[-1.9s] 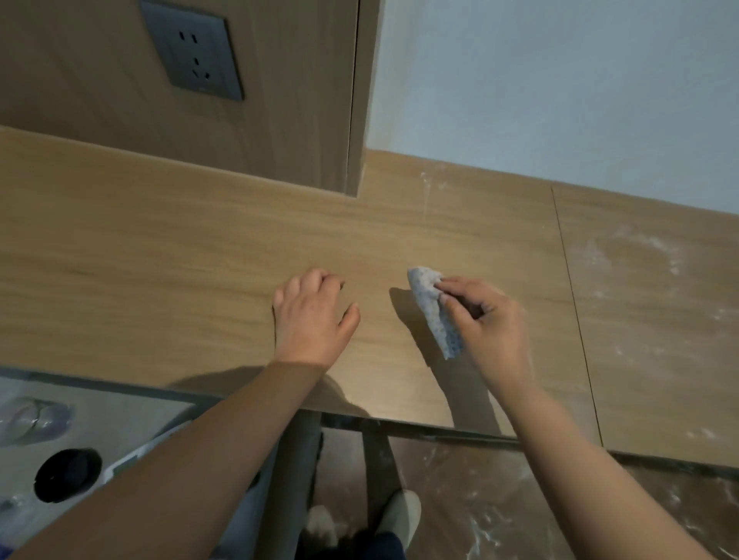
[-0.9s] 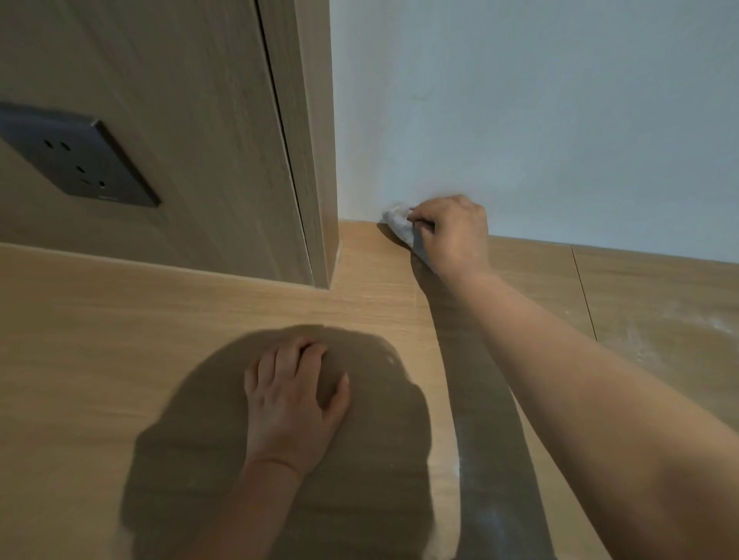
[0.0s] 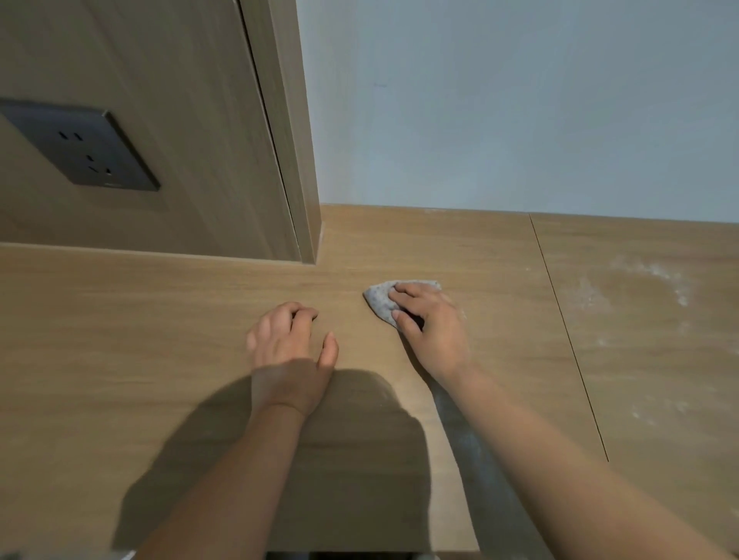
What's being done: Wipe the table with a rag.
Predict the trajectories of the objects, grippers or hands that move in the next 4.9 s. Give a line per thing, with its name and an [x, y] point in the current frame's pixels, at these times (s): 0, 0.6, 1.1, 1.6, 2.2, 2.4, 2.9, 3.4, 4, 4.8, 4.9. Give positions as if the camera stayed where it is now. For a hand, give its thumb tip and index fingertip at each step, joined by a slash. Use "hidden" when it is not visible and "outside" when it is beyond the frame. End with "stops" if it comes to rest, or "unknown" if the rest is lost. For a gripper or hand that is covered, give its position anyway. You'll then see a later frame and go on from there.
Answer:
gray speckled rag: [390, 300] [381, 422] outside [488, 415] [447, 240] [429, 210] [424, 240] [439, 355] [456, 531] [497, 328] [492, 294]
left hand: [328, 334]/[311, 319] [306, 416]/[302, 400] [315, 482]/[311, 452] [373, 407]/[364, 389] [373, 392]/[356, 373] [374, 391]/[356, 366] stops
right hand: [396, 313]/[391, 296] [390, 439]/[383, 411] outside [498, 408]/[488, 392] [459, 231]/[446, 224] [447, 209]/[435, 208] [425, 245]/[423, 233] [442, 362]/[435, 346] [463, 547]/[451, 518] [505, 316]/[495, 306] [501, 280]/[489, 273]

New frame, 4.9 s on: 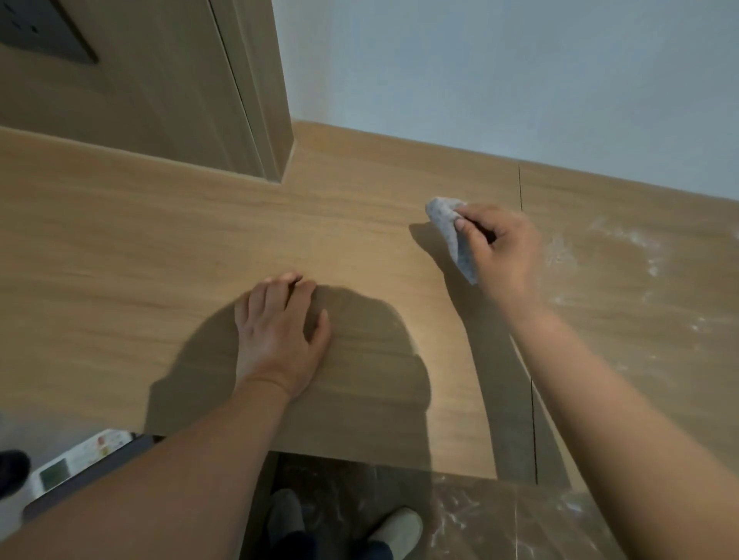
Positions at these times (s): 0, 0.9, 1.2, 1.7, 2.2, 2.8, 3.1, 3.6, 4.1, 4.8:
gray speckled rag: [451, 233] [443, 170] [446, 215] [439, 333] [418, 445] [472, 415] [525, 310] [518, 171] [492, 170] [499, 274]
left hand: [321, 312]/[307, 290] [322, 313]/[310, 288] [323, 313]/[310, 289] [323, 311]/[311, 284] [327, 312]/[314, 284] [393, 314]/[389, 287] [406, 296]/[392, 266] stops
right hand: [462, 219]/[453, 212] [446, 175]/[451, 156] [444, 226]/[449, 203] [440, 349]/[442, 318] [415, 467]/[417, 426] [485, 420]/[486, 389] [539, 312]/[536, 286] [535, 170]/[526, 155] [503, 175]/[497, 163] [508, 281]/[499, 260]

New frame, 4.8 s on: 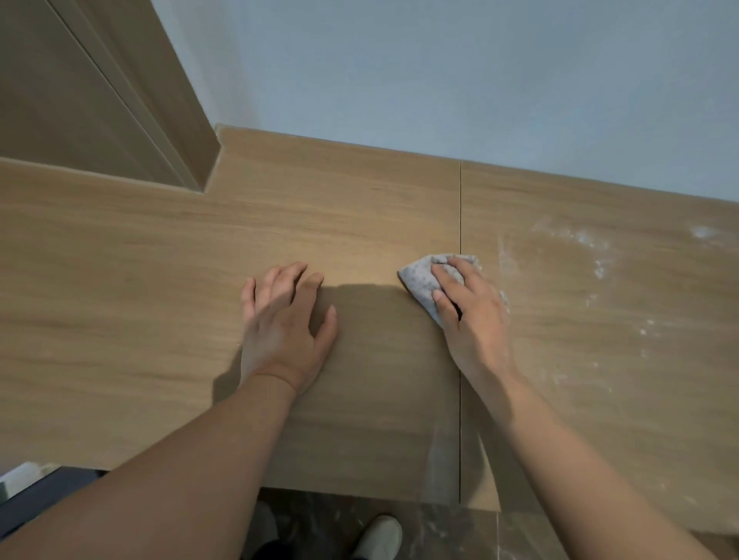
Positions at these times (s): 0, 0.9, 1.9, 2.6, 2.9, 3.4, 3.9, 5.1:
gray speckled rag: [433, 281] [416, 454] [536, 325] [499, 172] [487, 179] [496, 238] [496, 370] [546, 502]
left hand: [330, 308]/[317, 280] [338, 315]/[325, 286] [414, 306]/[401, 285] [415, 303]/[400, 278] [415, 304]/[401, 279] [418, 304]/[402, 278] [420, 305]/[402, 277] [430, 429]/[422, 391]
right hand: [440, 288]/[435, 266] [420, 469]/[417, 436] [550, 321]/[546, 304] [513, 167]/[506, 160] [493, 183]/[491, 170] [498, 247]/[499, 223] [500, 386]/[495, 354] [560, 504]/[553, 473]

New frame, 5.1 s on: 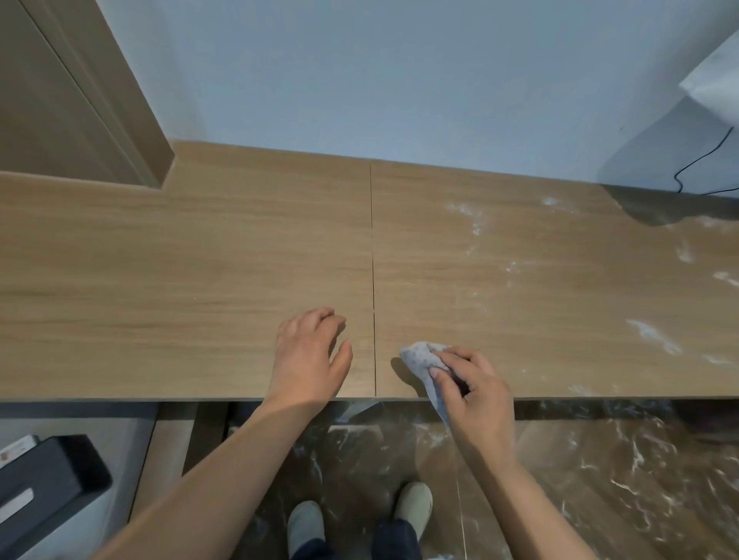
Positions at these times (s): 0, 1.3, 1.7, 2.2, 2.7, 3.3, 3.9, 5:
gray speckled rag: [427, 371] [444, 167] [431, 177] [440, 198] [451, 249] [453, 328] [458, 418] [523, 215]
left hand: [346, 337]/[342, 316] [397, 269]/[380, 258] [396, 269]/[380, 257] [399, 269]/[380, 257] [401, 268]/[381, 256] [404, 351]/[383, 321] [405, 346]/[389, 309] [454, 278]/[437, 264]
right hand: [436, 369]/[431, 351] [457, 163]/[446, 155] [440, 179]/[435, 172] [444, 203]/[438, 196] [454, 256]/[447, 243] [460, 339]/[451, 318] [473, 418]/[459, 402] [537, 210]/[527, 193]

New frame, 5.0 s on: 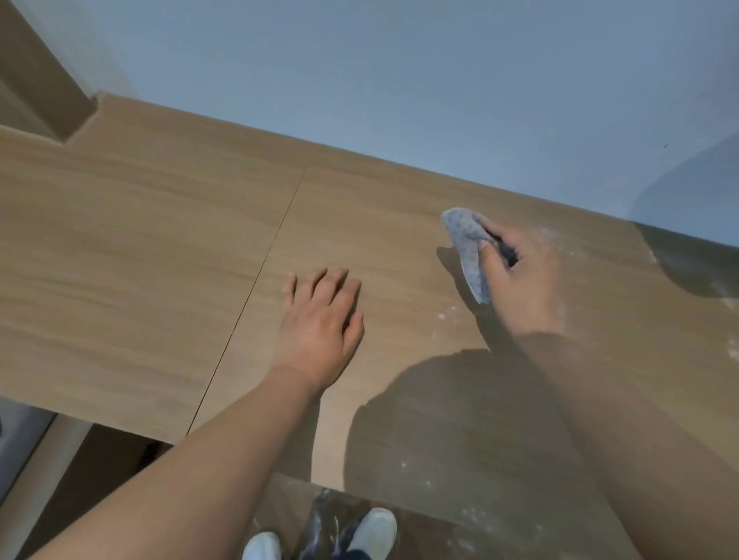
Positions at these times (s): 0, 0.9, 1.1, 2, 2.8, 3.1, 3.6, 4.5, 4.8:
gray speckled rag: [468, 246] [445, 195] [442, 223] [398, 436] [408, 525] [503, 407] [550, 247] [517, 222] [514, 268]
left hand: [357, 312]/[352, 288] [358, 309]/[350, 288] [358, 309]/[352, 289] [331, 390]/[333, 367] [338, 426]/[326, 405] [384, 383]/[374, 361] [421, 315]/[409, 294] stops
right hand: [486, 243]/[478, 216] [449, 200]/[446, 188] [447, 231]/[441, 219] [403, 451]/[396, 422] [430, 526]/[423, 498] [528, 408]/[524, 377] [572, 242]/[562, 221] [511, 233]/[507, 218] [507, 281]/[501, 260]

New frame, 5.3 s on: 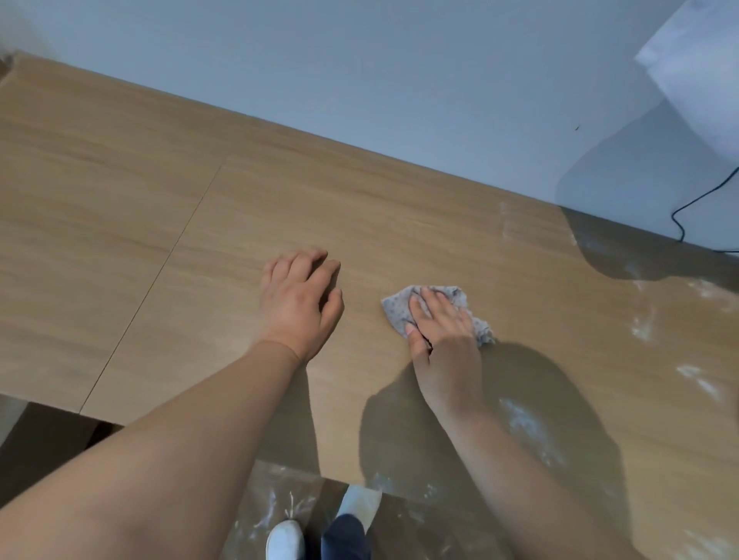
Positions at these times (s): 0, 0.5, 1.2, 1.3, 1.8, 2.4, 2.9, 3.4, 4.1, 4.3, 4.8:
gray speckled rag: [423, 312] [396, 398] [342, 491] [349, 423] [340, 344] [349, 502] [493, 342] [515, 223] [496, 204] [491, 227] [481, 303]
left hand: [335, 289]/[331, 269] [310, 362]/[309, 338] [261, 449]/[269, 372] [260, 448]/[267, 371] [269, 434]/[268, 382] [267, 444]/[271, 369] [378, 365]/[365, 320] [414, 326]/[396, 296] [409, 321]/[393, 293] stops
right hand: [413, 324]/[411, 297] [386, 418]/[385, 382] [354, 490]/[357, 453] [360, 424]/[363, 386] [341, 361]/[341, 329] [363, 503]/[354, 481] [512, 346]/[513, 305] [539, 226]/[525, 212] [497, 209]/[489, 193] [490, 237]/[482, 218] [478, 318]/[468, 298]

